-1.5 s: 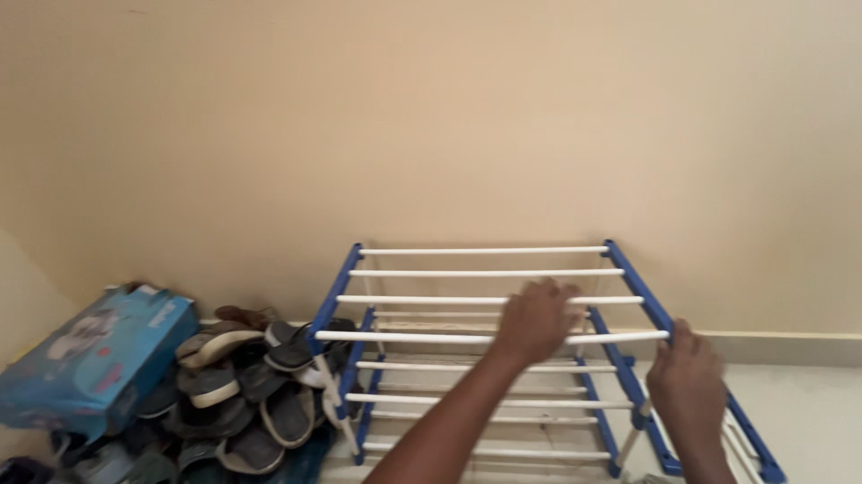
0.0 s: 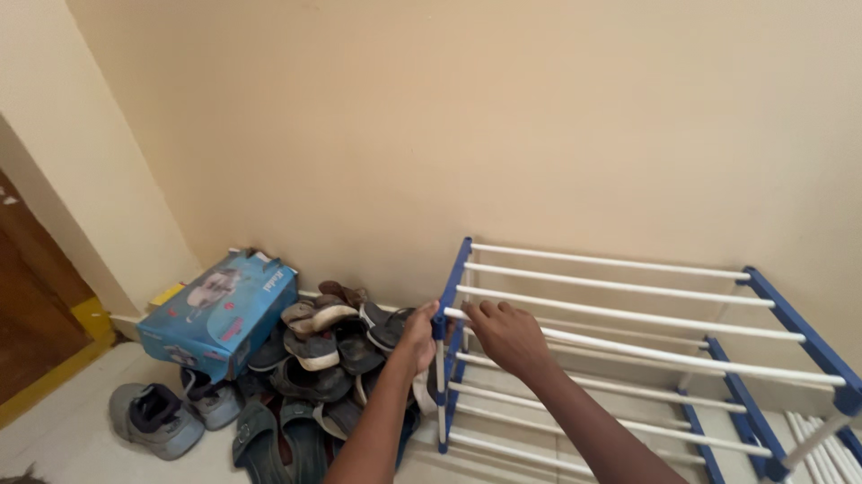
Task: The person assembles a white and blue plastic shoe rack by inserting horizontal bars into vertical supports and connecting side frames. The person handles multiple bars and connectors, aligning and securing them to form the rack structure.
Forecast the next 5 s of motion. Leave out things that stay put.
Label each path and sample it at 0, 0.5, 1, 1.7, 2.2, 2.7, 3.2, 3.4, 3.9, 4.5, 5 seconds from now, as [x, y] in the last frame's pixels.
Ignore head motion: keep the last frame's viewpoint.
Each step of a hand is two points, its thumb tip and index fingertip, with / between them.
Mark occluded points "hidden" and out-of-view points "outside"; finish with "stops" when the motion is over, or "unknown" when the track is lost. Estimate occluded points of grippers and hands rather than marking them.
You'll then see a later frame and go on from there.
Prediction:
white and blue shoe rack: [620, 363] [616, 358] [615, 354] [617, 357] [614, 356] [614, 348] stops
left hand: [436, 303]/[449, 308] [459, 298]/[456, 299] [461, 299]/[463, 278] [459, 291]/[460, 272] [462, 286]/[461, 278] [466, 281]/[471, 265] [469, 283]/[476, 265] [468, 284]/[476, 267] [468, 282]/[469, 267] [471, 274]/[462, 277] [473, 259]/[463, 237]
right hand: [466, 326]/[468, 307] [476, 300]/[477, 288] [462, 300]/[454, 282] [467, 292]/[470, 283] [482, 275]/[485, 263] [473, 278]/[468, 267] [471, 281]/[467, 267] [470, 280]/[467, 269] [470, 281]/[480, 275] [494, 269]/[498, 256] [477, 256]/[479, 250]

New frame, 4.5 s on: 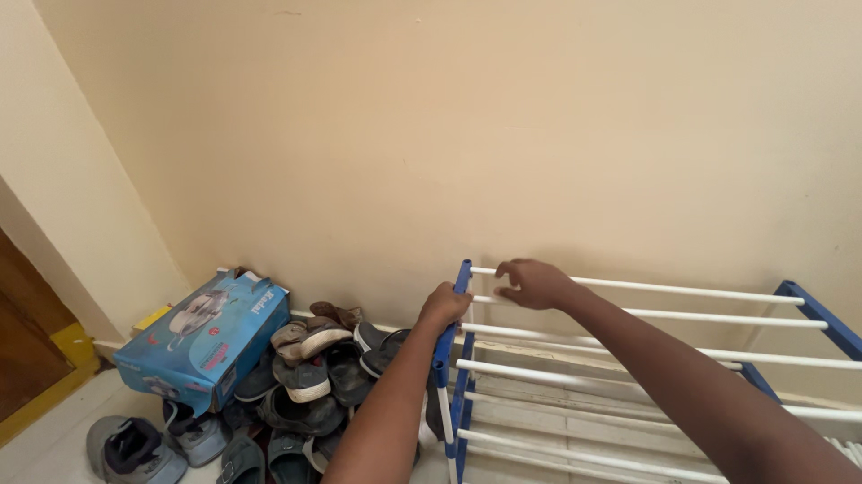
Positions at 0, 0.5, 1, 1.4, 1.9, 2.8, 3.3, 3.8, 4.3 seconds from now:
white plastic rod: [637, 286] [646, 287] [645, 283] [627, 281] [630, 285] [642, 299] [629, 313] [667, 318] outside
white and blue shoe rack: [636, 384] [636, 381] [634, 374] [630, 383] [632, 387] [680, 440] stops
left hand: [472, 296]/[462, 299] [474, 278]/[463, 253] [471, 279]/[478, 256] [475, 282]/[453, 247] [479, 296]/[470, 305] [572, 323]/[581, 306] [553, 356]/[568, 332] [556, 331]/[563, 282] [629, 344]/[609, 287]
right hand: [498, 292]/[501, 277] [479, 275]/[481, 268] [477, 276]/[477, 263] [477, 272]/[478, 259] [480, 263]/[477, 253] outside [647, 356]/[637, 322] [712, 320]/[694, 295] outside

